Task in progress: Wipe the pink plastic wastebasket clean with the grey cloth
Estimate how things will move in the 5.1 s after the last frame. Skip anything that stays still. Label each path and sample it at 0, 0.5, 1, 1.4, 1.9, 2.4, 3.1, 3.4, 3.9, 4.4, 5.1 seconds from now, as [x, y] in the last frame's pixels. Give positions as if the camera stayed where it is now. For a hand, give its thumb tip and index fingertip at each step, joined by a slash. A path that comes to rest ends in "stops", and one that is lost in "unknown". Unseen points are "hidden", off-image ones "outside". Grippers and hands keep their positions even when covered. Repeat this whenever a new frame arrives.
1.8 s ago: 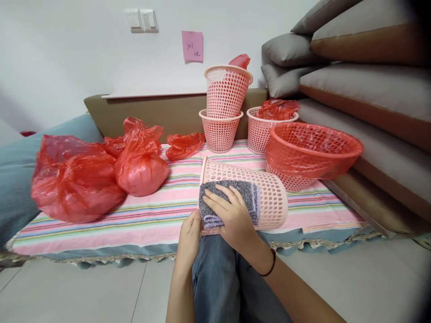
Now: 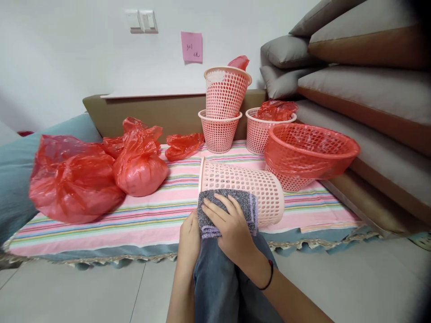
grey cloth with purple trim: [228, 213] [229, 198] [229, 213] [228, 195] [229, 216] [228, 205] [239, 209] [286, 206] [280, 189] [234, 195] [234, 189]
left hand: [199, 208]/[208, 211] [203, 221]/[210, 224] [202, 210]/[209, 214] [202, 217]/[209, 220] [204, 216]/[209, 217] [205, 218]/[209, 220] [201, 210]/[205, 221] [201, 208]/[207, 214] [201, 212]/[210, 218] stops
right hand: [223, 224]/[201, 206] [219, 208]/[204, 192] [224, 225]/[202, 206] [219, 203]/[203, 188] [223, 227]/[202, 211] [221, 216]/[203, 199] [238, 223]/[213, 205] [280, 218]/[263, 196] [278, 196]/[273, 173] [237, 211]/[214, 190] [231, 204]/[215, 180]

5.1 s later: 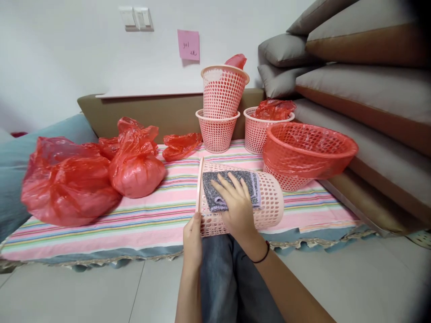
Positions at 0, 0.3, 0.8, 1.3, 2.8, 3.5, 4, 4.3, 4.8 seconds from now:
grey cloth with purple trim: [231, 190] [227, 201] [236, 217] [282, 201] [224, 199] [228, 211] [228, 186] [223, 196] [227, 215]
left hand: [197, 212]/[206, 221] [197, 210]/[207, 208] [200, 211]/[212, 213] [200, 212]/[212, 220] [201, 213]/[208, 219] [199, 205]/[209, 205] [199, 209]/[210, 217] [197, 209]/[211, 212] [198, 201]/[209, 202]
right hand: [228, 206]/[212, 182] [223, 215]/[205, 196] [236, 229]/[216, 213] [271, 211]/[266, 187] [215, 209]/[201, 190] [224, 225]/[205, 202] [226, 199]/[208, 177] [220, 210]/[201, 188] [224, 229]/[204, 210]

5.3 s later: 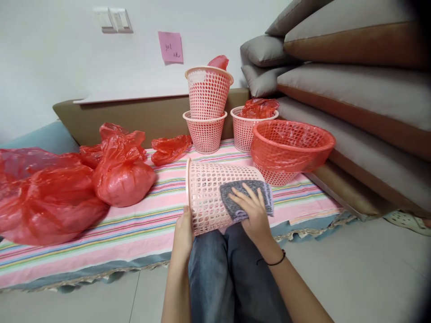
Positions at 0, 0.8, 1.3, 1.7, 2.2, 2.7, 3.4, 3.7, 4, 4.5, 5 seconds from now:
pink perforated plastic wastebasket: [226, 196] [225, 198] [225, 199] [226, 199] [226, 200] [225, 196] [222, 188] [227, 199] stops
grey cloth with purple trim: [246, 199] [259, 185] [213, 191] [265, 186] [231, 188] [216, 216] [211, 196] [213, 197] [215, 200] [212, 194] [215, 205]
left hand: [188, 204]/[204, 207] [189, 213]/[206, 218] [188, 214]/[202, 220] [190, 217]/[206, 223] [190, 216]/[205, 224] [188, 206]/[200, 203] [190, 210]/[198, 214] [188, 212]/[198, 221] [188, 210]/[198, 211] [187, 209]/[195, 225] [187, 211]/[198, 218]
right hand: [244, 213]/[227, 196] [251, 193]/[240, 174] [208, 204]/[191, 186] [260, 196]/[247, 176] [226, 202]/[211, 182] [214, 228]/[193, 212] [209, 210]/[190, 194] [209, 213]/[191, 193] [211, 215]/[192, 196] [208, 205]/[190, 188] [211, 217]/[193, 199]

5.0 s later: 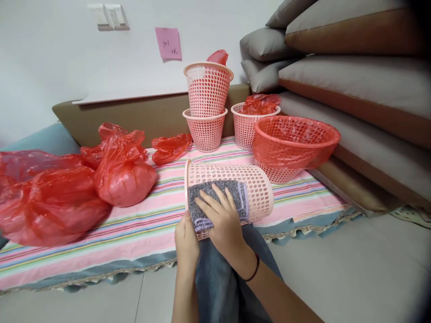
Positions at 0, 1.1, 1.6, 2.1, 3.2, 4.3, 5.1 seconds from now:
grey cloth with purple trim: [218, 204] [274, 187] [223, 183] [280, 186] [251, 194] [219, 215] [234, 208]
left hand: [189, 210]/[200, 217] [191, 222]/[200, 237] [191, 223]/[200, 235] [193, 226]/[203, 237] [191, 219]/[198, 234] [193, 220]/[202, 217] [190, 217]/[202, 226]
right hand: [214, 216]/[195, 198] [264, 197]/[253, 175] [221, 194]/[202, 176] [276, 195]/[265, 175] [246, 208]/[233, 184] [214, 226]/[195, 210] [235, 220]/[214, 204]

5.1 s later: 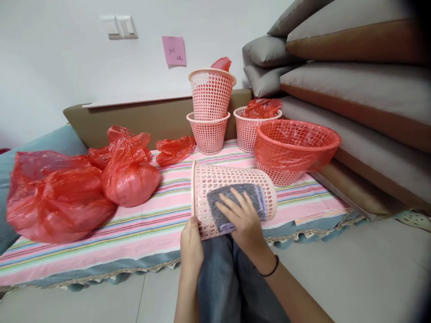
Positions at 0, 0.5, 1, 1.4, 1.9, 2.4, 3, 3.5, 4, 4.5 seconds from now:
grey cloth with purple trim: [236, 207] [266, 192] [255, 190] [274, 183] [269, 176] [268, 178] [274, 224] [272, 171] [253, 185] [255, 196]
left hand: [194, 215]/[205, 224] [196, 215]/[204, 229] [195, 212]/[203, 224] [194, 219]/[202, 227] [200, 226]/[208, 237] [194, 215]/[202, 229] [193, 212]/[200, 229] [191, 221]/[199, 223] [191, 217]/[204, 225] [195, 215]/[190, 210]
right hand: [237, 219]/[217, 203] [254, 202]/[244, 182] [251, 202]/[236, 183] [269, 193]/[258, 173] [264, 181]/[255, 165] [263, 186]/[252, 168] [277, 244]/[257, 218] [280, 186]/[257, 164] [255, 200]/[236, 180] [257, 214]/[237, 192]

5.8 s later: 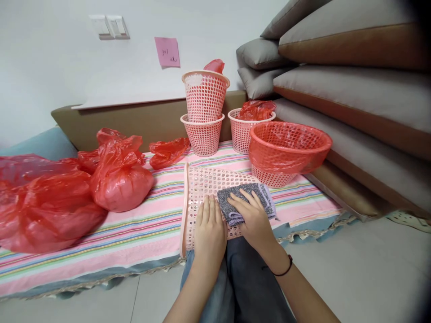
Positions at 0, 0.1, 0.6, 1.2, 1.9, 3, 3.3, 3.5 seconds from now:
grey cloth with purple trim: [246, 203] [246, 203] [264, 182] [260, 189] [261, 189] [276, 191] [258, 187] [256, 186]
left hand: [221, 217]/[218, 200] [224, 219]/[218, 200] [229, 225]/[217, 199] [226, 219]/[220, 197] [211, 225]/[204, 208] [185, 230]/[196, 242] [186, 231]/[198, 242] [187, 230]/[199, 240]
right hand: [246, 220]/[227, 200] [247, 220]/[227, 199] [271, 196]/[258, 171] [259, 200]/[246, 178] [260, 201]/[247, 180] [283, 206]/[271, 182] [252, 196]/[244, 176] [244, 191]/[246, 175]

